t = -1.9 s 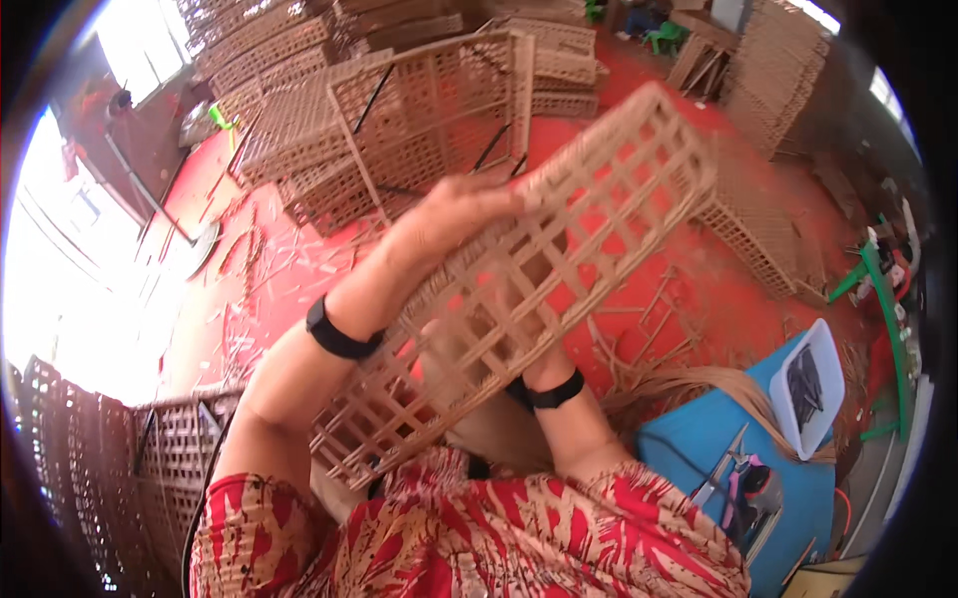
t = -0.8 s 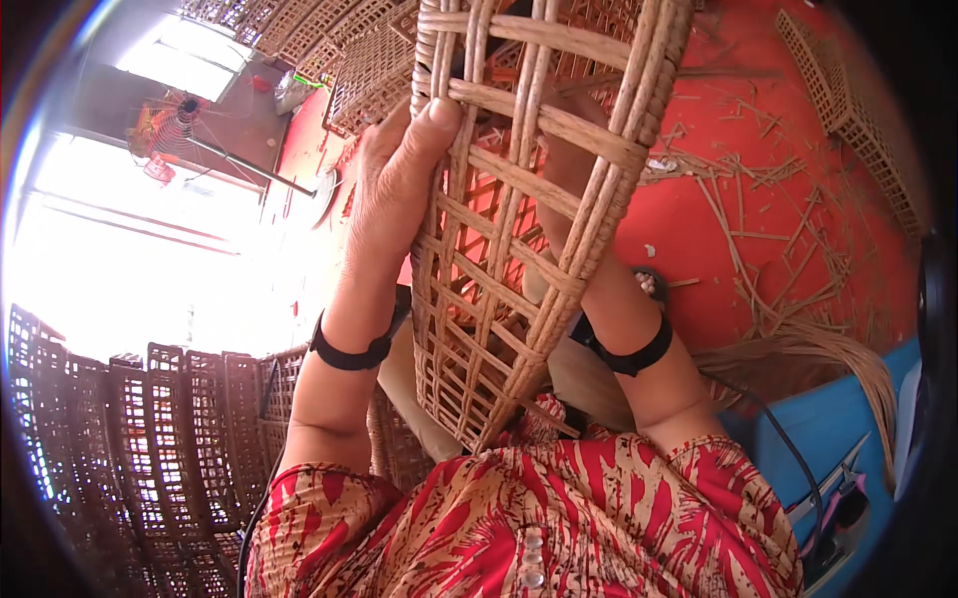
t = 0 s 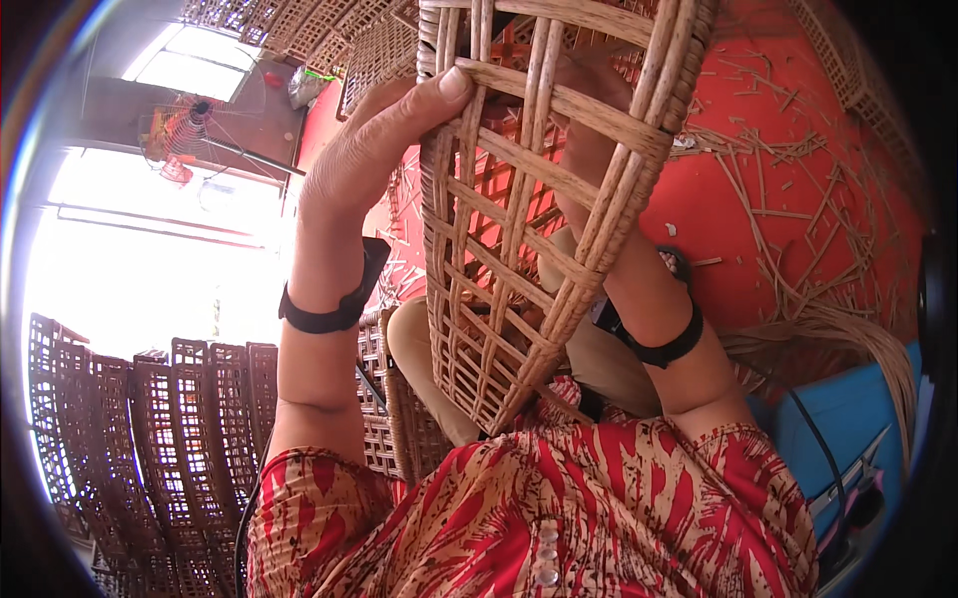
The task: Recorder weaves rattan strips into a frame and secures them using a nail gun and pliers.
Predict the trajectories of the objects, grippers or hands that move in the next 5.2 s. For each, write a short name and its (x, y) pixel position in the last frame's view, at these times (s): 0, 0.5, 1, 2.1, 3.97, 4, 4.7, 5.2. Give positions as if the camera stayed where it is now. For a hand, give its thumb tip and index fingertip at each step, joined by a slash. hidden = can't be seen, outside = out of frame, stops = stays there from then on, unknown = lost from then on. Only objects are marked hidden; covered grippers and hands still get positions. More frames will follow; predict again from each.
woven rattan basket frame: (539, 187) (533, 191) (536, 189) (540, 190) (585, 159) (589, 157) (610, 182) (606, 192)
rattan strip: (734, 93) (737, 137) (738, 111) hidden hidden hidden hidden hidden
left hand: (447, 77)/(474, 84) (450, 85)/(494, 79) (452, 84)/(495, 68) (445, 92)/(488, 72) (492, 78)/(527, 80) (494, 78)/(527, 81) (520, 89)/(551, 99) (522, 80)/(566, 85)
right hand: (557, 76)/(537, 76) (572, 90)/(551, 80) (556, 81)/(537, 67) (544, 107)/(532, 91) (671, 67)/(632, 47) (694, 66)/(655, 43) (779, 108)/(719, 100) (662, 124)/(637, 112)

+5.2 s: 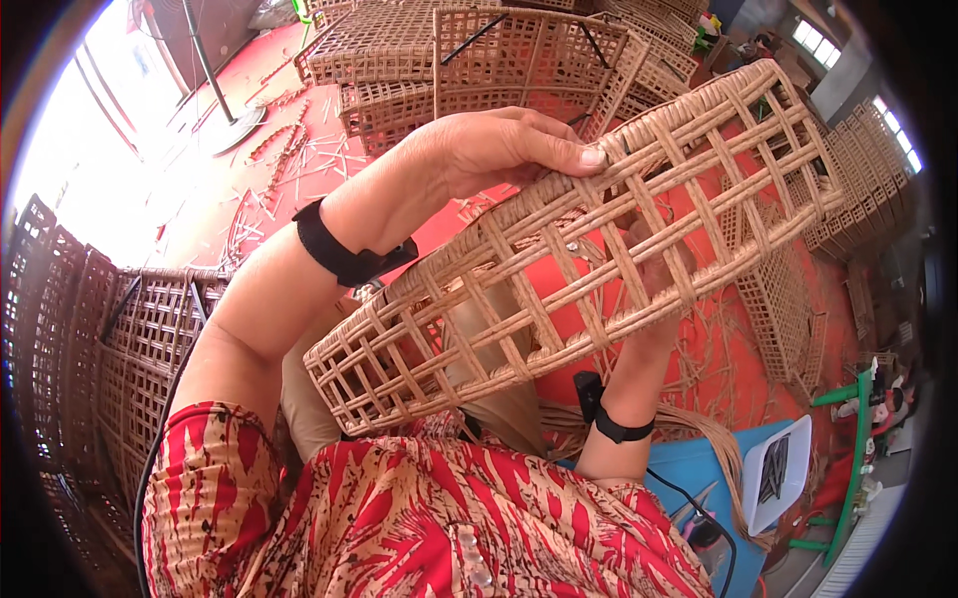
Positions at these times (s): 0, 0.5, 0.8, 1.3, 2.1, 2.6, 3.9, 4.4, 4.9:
woven rattan basket frame: (584, 262) (581, 262) (585, 267) (589, 268) (591, 264) (589, 246) (545, 233) (532, 237) (555, 243)
rattan strip: hidden hidden hidden hidden (621, 151) (528, 48) (499, 106) stops
left hand: (600, 158)/(597, 174) (601, 155)/(600, 174) (606, 162)/(608, 177) (605, 160)/(606, 179) (610, 142)/(580, 118) outside (498, 7)/(464, 32) stops
right hand: (651, 237)/(626, 218) (635, 207)/(618, 206) (631, 214)/(615, 200) (632, 203)/(631, 180) (618, 193)/(625, 168) (607, 192)/(612, 162) (569, 176)/(561, 159) (558, 194)/(560, 169) (571, 193)/(552, 160)

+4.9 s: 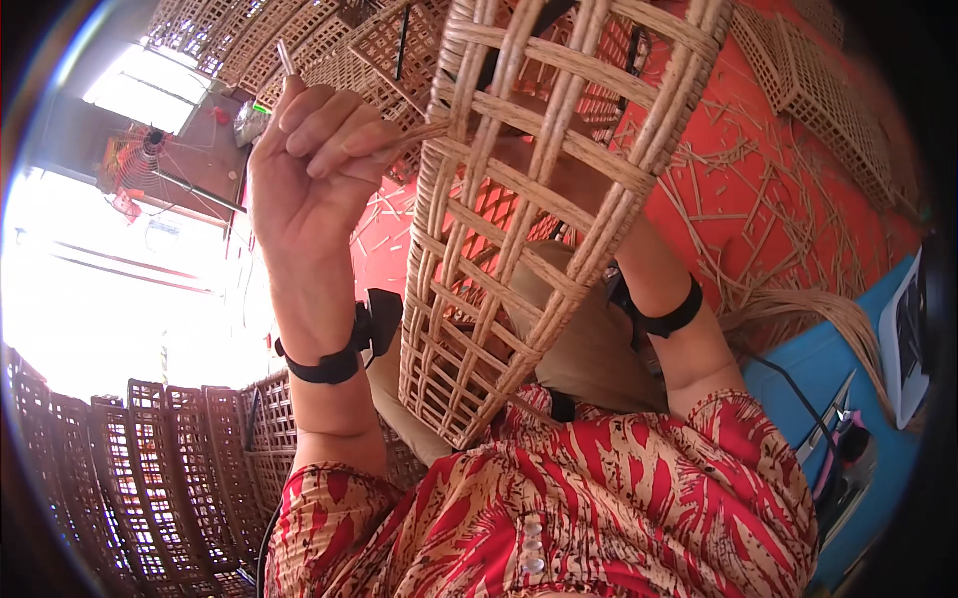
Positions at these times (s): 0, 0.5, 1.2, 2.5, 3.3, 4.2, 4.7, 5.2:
woven rattan basket frame: (531, 202) (590, 181) (599, 181) (474, 151) (519, 181) stops
rattan strip: (367, 144) (410, 78) (486, 61) (362, 236) (401, 341) (470, 304) (456, 305) (443, 275)
gray pneumatic nail gun: (847, 460) (847, 460) (847, 460) (847, 460) (847, 460) (847, 460) (847, 460) (869, 443)
left hand: (295, 80)/(277, 133) (353, 7)/(338, 40) (445, 15)/(440, 32) (332, 243)/(340, 261) (394, 326)/(416, 292) (436, 244)/(440, 241) (401, 239)/(426, 237) (438, 250)/(453, 244)
right hand: (505, 150)/(479, 128) (546, 140)/(516, 110) (673, 206)/(609, 175) (438, 89)/(469, 94) (437, 255)/(447, 254) (435, 282)/(438, 270) (811, 349)/(828, 332) (855, 452)/(882, 434)

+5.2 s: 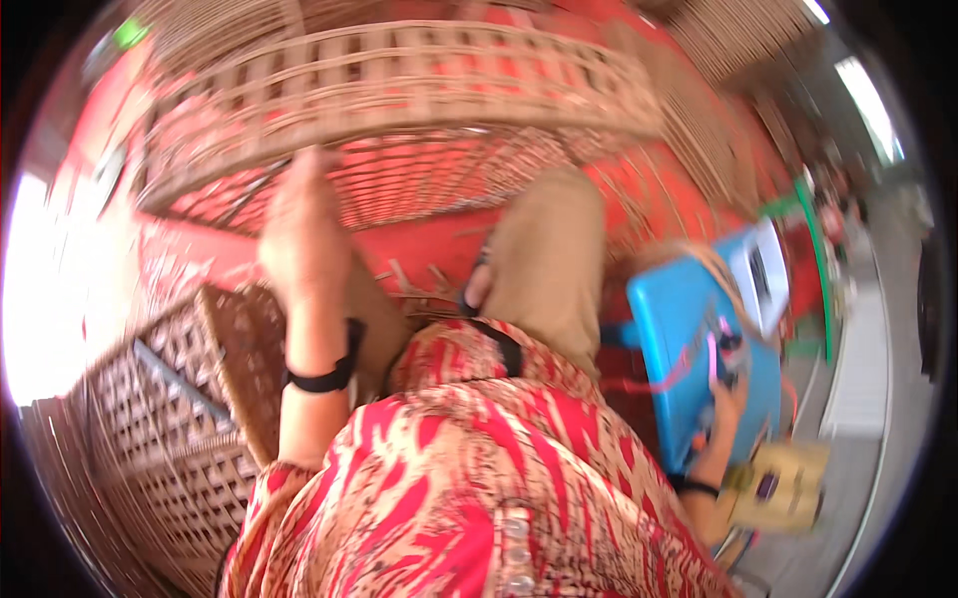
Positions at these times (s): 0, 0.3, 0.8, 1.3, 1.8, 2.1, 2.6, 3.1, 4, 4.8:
rattan strip: (326, 197) (327, 165) (381, 147) (399, 142) (418, 140) (413, 140) (379, 133) (360, 181) (336, 253) (353, 234)
gray pneumatic nail gun: (728, 366) (763, 344) (416, 64) (294, 85) (352, 66) (339, 69) (286, 85) (760, 273) hidden hidden
pink-handled cutting pliers: (717, 341) (717, 341) (717, 341) (717, 341) (717, 341) (717, 341) (717, 341) (717, 341) (710, 312) (384, 180)
left hand: (315, 169)/(332, 165) (313, 152)/(347, 158) (356, 145)/(393, 160) (380, 144)/(421, 156) (403, 145)/(441, 160) (398, 147)/(436, 161) (369, 141)/(407, 159) (264, 155)/(289, 159) (284, 158)/(312, 164) (322, 175)/(349, 165)
right hand: (711, 377)/(734, 362) (756, 360)/(772, 346) (623, 171)/(616, 123) (564, 132)/(584, 107) (599, 120)/(617, 98) (600, 108)/(582, 61) (556, 127)/(532, 78) (770, 314)/(778, 259) (709, 334)/(708, 323) (478, 221)/(443, 189)

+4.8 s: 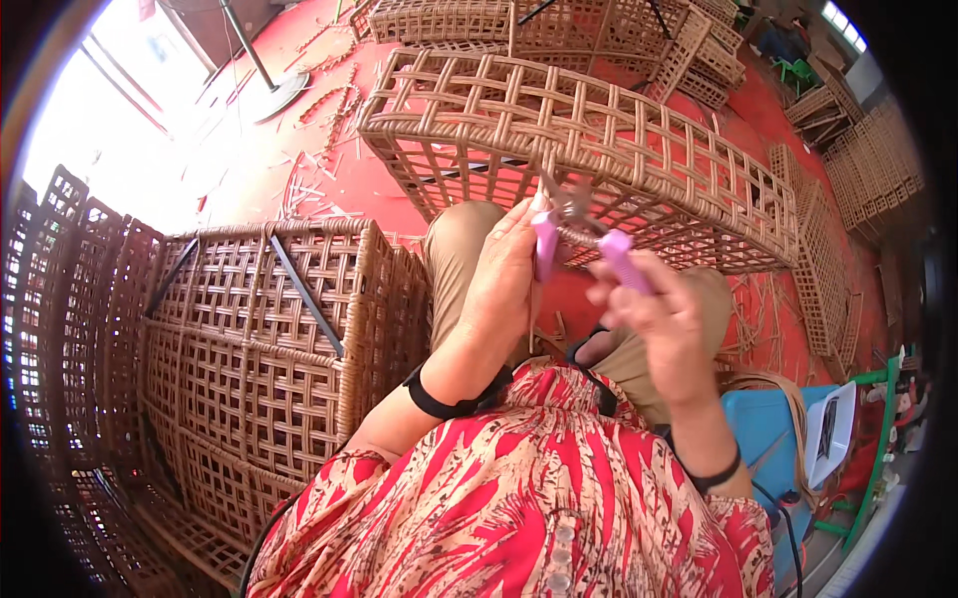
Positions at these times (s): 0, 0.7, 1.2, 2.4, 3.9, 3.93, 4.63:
woven rattan basket frame: (584, 164) (584, 164) (584, 164) (584, 164) (608, 183) (602, 177) (544, 213)
rattan strip: (536, 262) (534, 251) (544, 251) (332, 159) hidden hidden hidden
pink-handled cutting pliers: (579, 236) (630, 200) (602, 181) (851, 302) hidden hidden (772, 462)
left hand: (535, 207)/(556, 210) (528, 193)/(557, 199) (548, 195)/(579, 198) (369, 132)/(346, 114) (618, 108)/(610, 97) (612, 99)/(604, 88) (494, 60)/(450, 47)
right hand: (634, 298)/(619, 264) (625, 248)/(661, 171) (618, 220)/(638, 147) (826, 308)/(862, 291) (791, 199)/(765, 196) (790, 200)/(765, 196) (643, 234)/(626, 222)

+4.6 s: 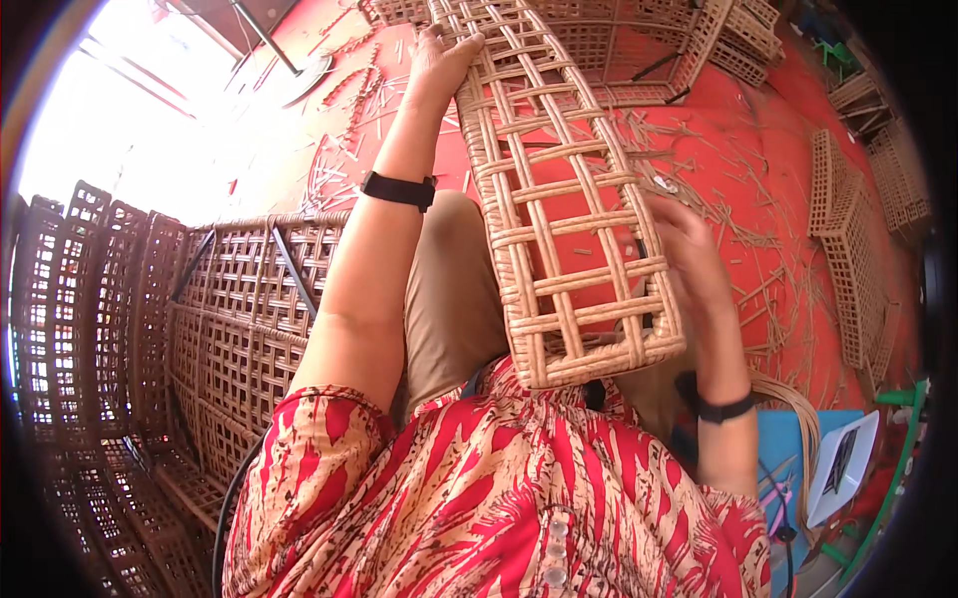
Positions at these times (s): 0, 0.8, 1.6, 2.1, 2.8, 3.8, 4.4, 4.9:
woven rattan basket frame: (554, 194) (509, 246) (526, 248) (523, 246) (536, 244) (537, 252) (538, 245) (527, 258)
left hand: (485, 35)/(442, 26) (398, 176)/(421, 171) (414, 184)/(434, 173) (415, 187)/(435, 175) (424, 182)/(441, 172) (423, 177)/(441, 162) (442, 170)/(457, 162) (429, 164)/(448, 156)
right hand: (651, 219)/(634, 205) (464, 200)/(447, 184) (485, 227)/(472, 202) (458, 184)/(443, 175) (481, 139)/(476, 155) (494, 120)/(473, 124) (503, 116)/(481, 121) (519, 113)/(513, 122)

